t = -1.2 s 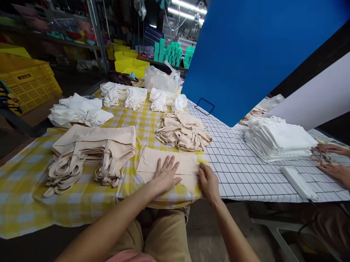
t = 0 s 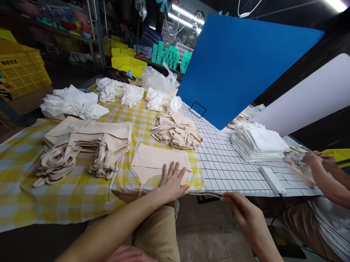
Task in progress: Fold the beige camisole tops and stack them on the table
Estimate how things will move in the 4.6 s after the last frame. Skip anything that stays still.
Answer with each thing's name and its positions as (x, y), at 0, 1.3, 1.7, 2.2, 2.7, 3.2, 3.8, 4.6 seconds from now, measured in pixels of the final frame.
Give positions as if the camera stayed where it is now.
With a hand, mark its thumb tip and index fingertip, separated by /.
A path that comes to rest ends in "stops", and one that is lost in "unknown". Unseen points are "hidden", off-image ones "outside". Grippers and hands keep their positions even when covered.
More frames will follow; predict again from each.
left hand: (190, 186)/(187, 168) (173, 166)/(173, 169) (174, 165)/(174, 165) (175, 166)/(174, 166) (175, 165)/(174, 166) (172, 166)/(174, 167) (166, 174)/(172, 171) (141, 178)/(149, 168)
right hand: (226, 197)/(222, 199) (184, 168)/(181, 168) (180, 165)/(175, 166) (179, 164)/(175, 165) (178, 163)/(174, 165) (178, 167)/(176, 166) (188, 197)/(183, 192) (158, 201)/(155, 198)

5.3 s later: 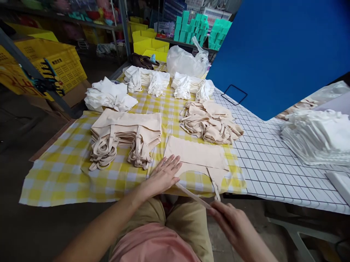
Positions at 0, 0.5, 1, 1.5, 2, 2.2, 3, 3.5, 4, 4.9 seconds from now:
right hand: (207, 209)/(209, 220) (229, 191)/(217, 182) (208, 177)/(206, 186) (194, 182)/(195, 174) (192, 172)/(186, 175) (195, 163)/(192, 167) (191, 157)/(188, 161) (190, 156)/(187, 159) (187, 155)/(185, 158) (220, 150)/(221, 151)

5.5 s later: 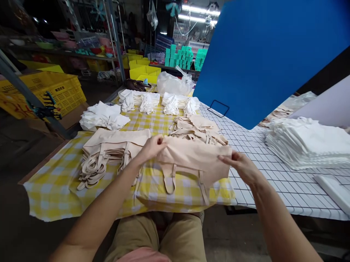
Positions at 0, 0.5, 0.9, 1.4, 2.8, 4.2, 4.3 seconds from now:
beige camisole top: (194, 158) (186, 186) (187, 187) (188, 183) (114, 139) (117, 142) (117, 142)
right hand: (218, 157)/(219, 157) (220, 199)/(219, 199) (228, 210)/(213, 202) (230, 188)/(224, 188) (142, 120)/(146, 129) (195, 128)/(192, 129) (194, 128)/(191, 129)

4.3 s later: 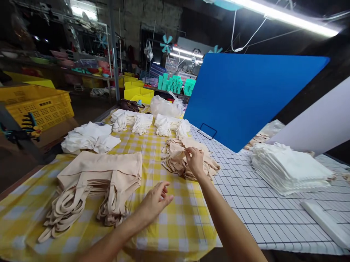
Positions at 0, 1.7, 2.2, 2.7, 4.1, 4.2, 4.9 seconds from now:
beige camisole top: (189, 153) (166, 236) (176, 222) (180, 228) outside (203, 249) (203, 248)
left hand: (172, 197)/(171, 186) outside (167, 205)/(172, 211) (170, 208)/(181, 210) (141, 238)/(137, 239) (136, 226)/(131, 228) (125, 235)/(127, 229)
right hand: (187, 153)/(183, 153) (198, 252)/(200, 259) (208, 215)/(196, 234) (227, 205)/(207, 194) outside/(320, 253) unknown

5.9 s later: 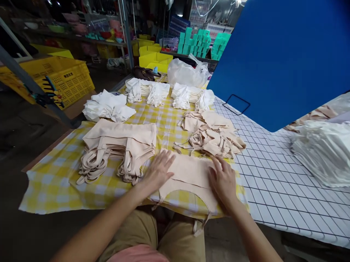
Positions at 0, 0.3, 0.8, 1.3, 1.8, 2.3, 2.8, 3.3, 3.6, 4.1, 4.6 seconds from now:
left hand: (170, 170)/(174, 156) (167, 177)/(169, 166) (177, 185)/(180, 168) (214, 221)/(220, 204) (216, 209)/(217, 191) (217, 220)/(219, 194) (217, 222)/(219, 194) (225, 209)/(221, 198) (217, 205)/(216, 212) (208, 202)/(205, 210) (200, 196)/(198, 202)
right hand: (211, 168)/(209, 157) (206, 163)/(203, 154) (193, 143)/(189, 138) (215, 237)/(210, 233) (238, 250)/(232, 258) outside (317, 251)/(301, 248) (259, 218)/(251, 222) (220, 205)/(221, 219) (213, 206)/(212, 214) (207, 205)/(204, 211)

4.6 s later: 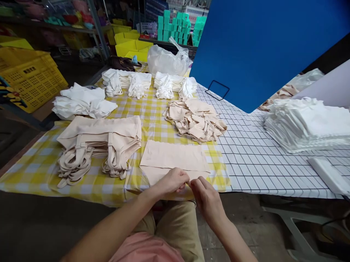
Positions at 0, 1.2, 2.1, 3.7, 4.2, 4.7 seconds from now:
beige camisole top: (174, 160) (173, 160) (175, 161) (174, 164) (168, 168) (171, 165)
left hand: (187, 177)/(185, 184) (190, 165)/(185, 165) (171, 179)/(177, 169) (153, 183)/(159, 170) unknown
right hand: (193, 184)/(191, 190) (189, 161)/(186, 163) (206, 196)/(203, 188) (147, 210)/(145, 218) outside (174, 197)/(173, 211)

